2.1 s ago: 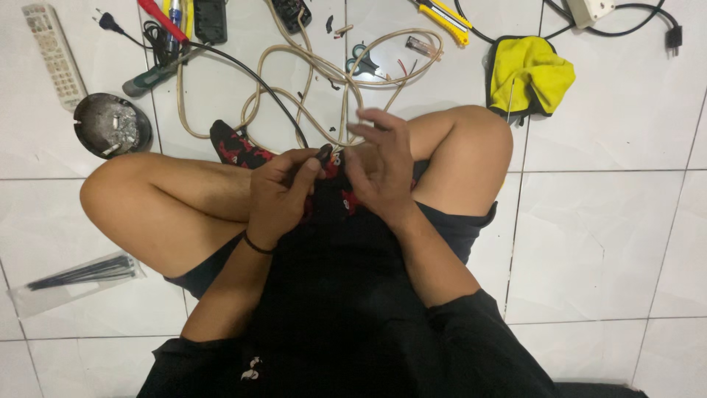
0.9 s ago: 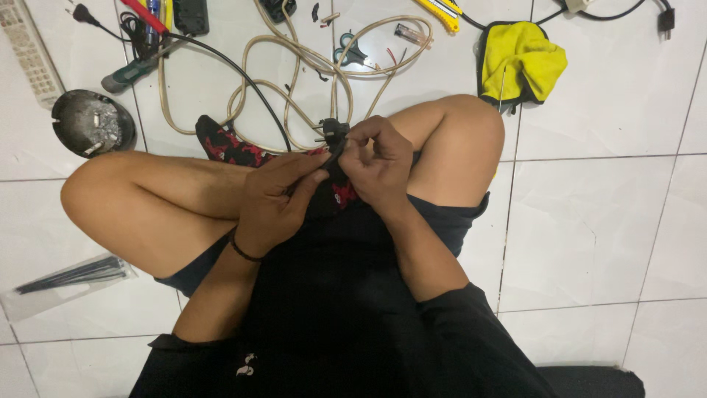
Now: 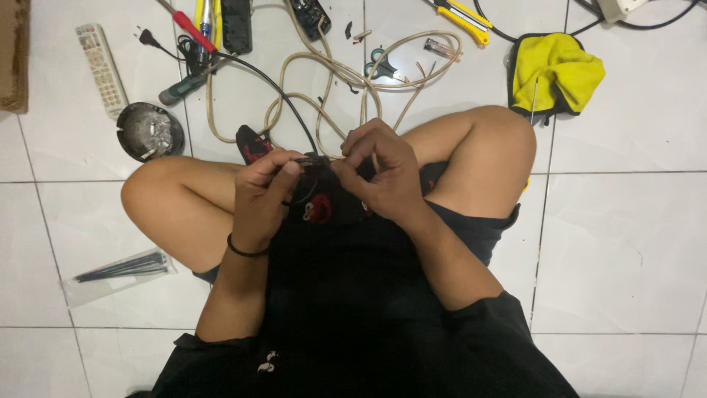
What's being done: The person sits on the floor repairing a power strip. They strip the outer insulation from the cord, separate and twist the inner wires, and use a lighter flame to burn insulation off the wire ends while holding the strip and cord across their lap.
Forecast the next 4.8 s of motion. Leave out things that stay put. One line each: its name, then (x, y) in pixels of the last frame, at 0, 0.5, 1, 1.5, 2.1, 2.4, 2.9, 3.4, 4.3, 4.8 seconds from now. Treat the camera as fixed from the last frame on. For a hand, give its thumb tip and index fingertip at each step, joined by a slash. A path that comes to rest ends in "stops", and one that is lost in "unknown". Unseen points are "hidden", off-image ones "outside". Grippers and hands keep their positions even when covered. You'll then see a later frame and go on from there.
black power cord with plug: (315, 161) (306, 164) (316, 163) (319, 162) (327, 165) (337, 169) (345, 165) (350, 160) (347, 175) (355, 178)
left hand: (294, 165)/(306, 161) (296, 170)/(295, 161) (301, 176)/(296, 176) (282, 171)/(289, 162) (305, 154)/(310, 155) (241, 137)/(262, 148) (340, 172)/(349, 168) (341, 155)/(348, 162) (351, 185)/(355, 173) (356, 205)/(348, 185)
right hand: (333, 166)/(349, 164) (309, 171)/(305, 158) (322, 182)/(309, 170) (326, 175)/(327, 169) (337, 169)/(344, 177) (365, 163)/(373, 158) (364, 170)/(353, 155) (358, 174)/(348, 165) (370, 176)/(355, 163) (363, 157)/(371, 146)

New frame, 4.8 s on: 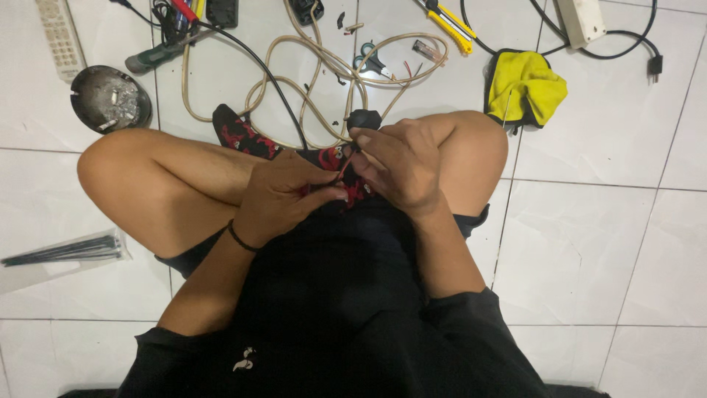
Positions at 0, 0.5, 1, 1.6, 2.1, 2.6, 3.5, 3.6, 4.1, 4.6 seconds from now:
black power cord with plug: (344, 168) (335, 163) (321, 157) (299, 144) (318, 135) (357, 116) (347, 126) (352, 123) (364, 121) (372, 114)
left hand: (340, 195)/(334, 175) (337, 190)/(334, 174) (316, 164)/(322, 141) (263, 115)/(280, 110) (266, 145)/(272, 120) (276, 140)/(282, 142) (341, 145)/(341, 134) (349, 155)/(348, 145) (312, 145)/(300, 143) (261, 101)/(271, 92)
right hand: (353, 147)/(365, 137) (356, 140)/(367, 135) (376, 145)/(370, 127) (311, 154)/(305, 179) (346, 140)/(324, 138) (372, 106)/(338, 108) (353, 117)/(331, 108) (358, 110)/(334, 104) (380, 117)/(351, 121) (395, 122)/(377, 138)

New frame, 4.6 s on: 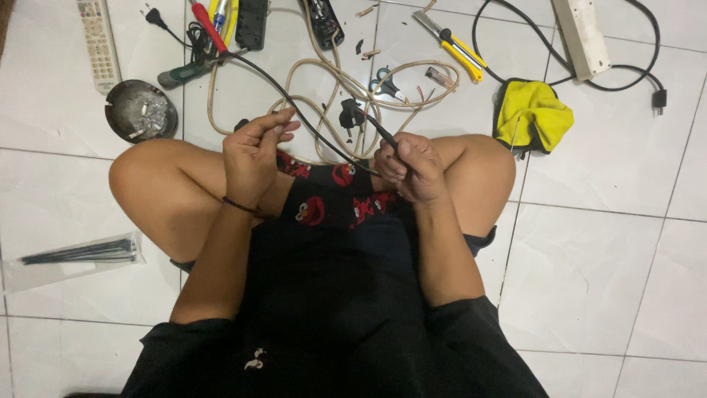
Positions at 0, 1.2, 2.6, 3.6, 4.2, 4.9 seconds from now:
black power cord with plug: (386, 135) (381, 145) (352, 165) (338, 166) (349, 150) (342, 131)
left hand: (282, 118)/(291, 110) (340, 158)/(341, 135) (315, 166)/(315, 171) (309, 180)/(313, 176) (311, 195)/(318, 180) (307, 167)/(319, 140)
right hand: (407, 142)/(390, 158) (411, 145)/(392, 155) (355, 175)/(348, 152) (349, 169)/(354, 164) (334, 167)/(331, 143) (389, 82)/(391, 74)

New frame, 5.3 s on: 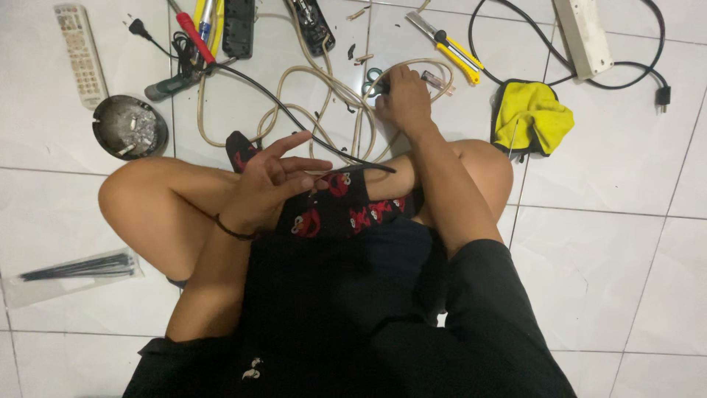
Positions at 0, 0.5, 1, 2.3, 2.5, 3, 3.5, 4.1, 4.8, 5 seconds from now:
black power cord with plug: (353, 168) (342, 159) (344, 161) (357, 161) (359, 152) (357, 120) (340, 129) (349, 145) (335, 138) (325, 141)
small teal-handled scissors: (379, 85) (396, 95) (445, 129) (425, 119) (400, 120) hidden hidden hidden (395, 149) (395, 149)
left hand: (309, 180)/(310, 134) (308, 162)/(315, 144) (315, 157)/(324, 161) (332, 167)/(329, 135) (336, 150)/(335, 118) (332, 116)/(329, 78) (331, 130)/(325, 91) (324, 138)/(313, 102) (324, 149)/(327, 136) (312, 144)/(317, 133)
right hand: (373, 91)/(379, 65) (387, 103)/(396, 78) (473, 134)/(465, 134) (429, 120)/(436, 105) (401, 117)/(400, 110) (395, 110)/(389, 89) (349, 139)/(351, 129) (366, 140)/(351, 132) (341, 151)/(351, 141) (330, 161)/(346, 157)

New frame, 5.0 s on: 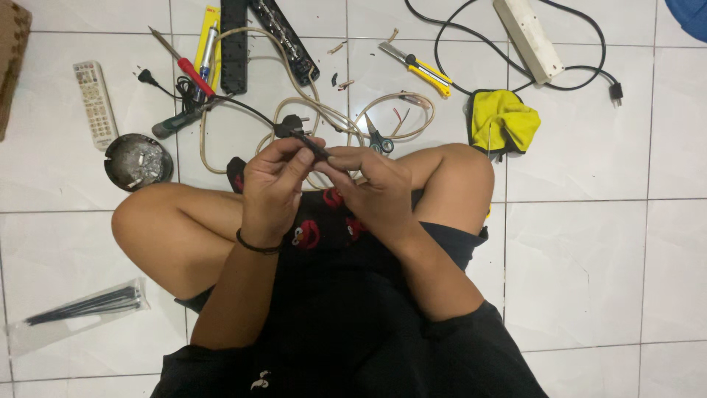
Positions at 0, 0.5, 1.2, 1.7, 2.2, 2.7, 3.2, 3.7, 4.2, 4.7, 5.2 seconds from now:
black power cord with plug: (316, 149) (314, 150) (318, 165) (315, 155) (323, 153) (323, 160) (323, 157) (330, 159) (325, 149) (322, 148) (325, 179)
left hand: (305, 155)/(309, 144) (303, 156)/(300, 135) (311, 165)/(299, 135) (326, 174)/(311, 126) (327, 174)/(320, 135) (332, 181)/(321, 137) (328, 177)/(320, 131) (334, 184)/(326, 139) (324, 164)/(325, 144) (323, 162)/(319, 152) (304, 170)/(323, 178)
right hand: (322, 165)/(336, 159) (323, 170)/(333, 162) (329, 158)/(343, 128) (323, 155)/(337, 126) (328, 148)/(346, 134) (334, 145)/(344, 130) (329, 147)/(345, 127) (331, 147)/(352, 136) (337, 151)/(354, 141) (335, 147)/(345, 133) (341, 121)/(361, 126)

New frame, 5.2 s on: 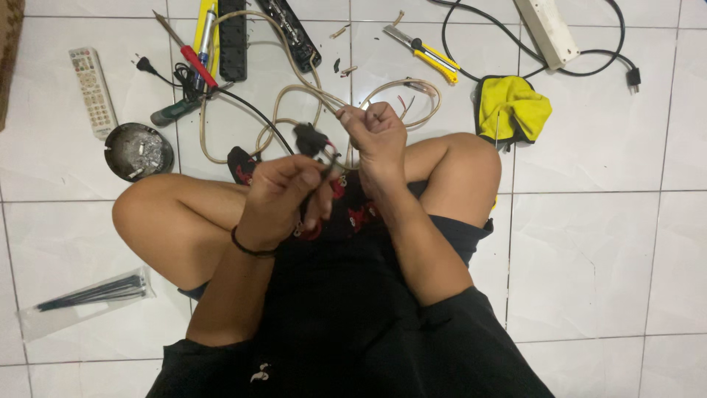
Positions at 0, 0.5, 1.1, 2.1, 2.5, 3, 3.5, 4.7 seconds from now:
black power cord with plug: (326, 171) (310, 150) (323, 146) (325, 152) (320, 157) (320, 149) (315, 154) (316, 161)
left hand: (304, 162)/(324, 170) (302, 146)/(323, 128) (318, 160)/(321, 143) (328, 163)/(319, 159) (309, 151)/(328, 154) (313, 153)/(323, 149) (299, 146)/(322, 160) (300, 158)/(319, 155)
right hand: (343, 110)/(364, 115) (368, 136)/(354, 130) (349, 139)/(345, 123) (337, 144)/(329, 144) (334, 136)/(330, 136) (333, 145)/(332, 143) (332, 143)/(332, 144) (331, 149)/(331, 150)

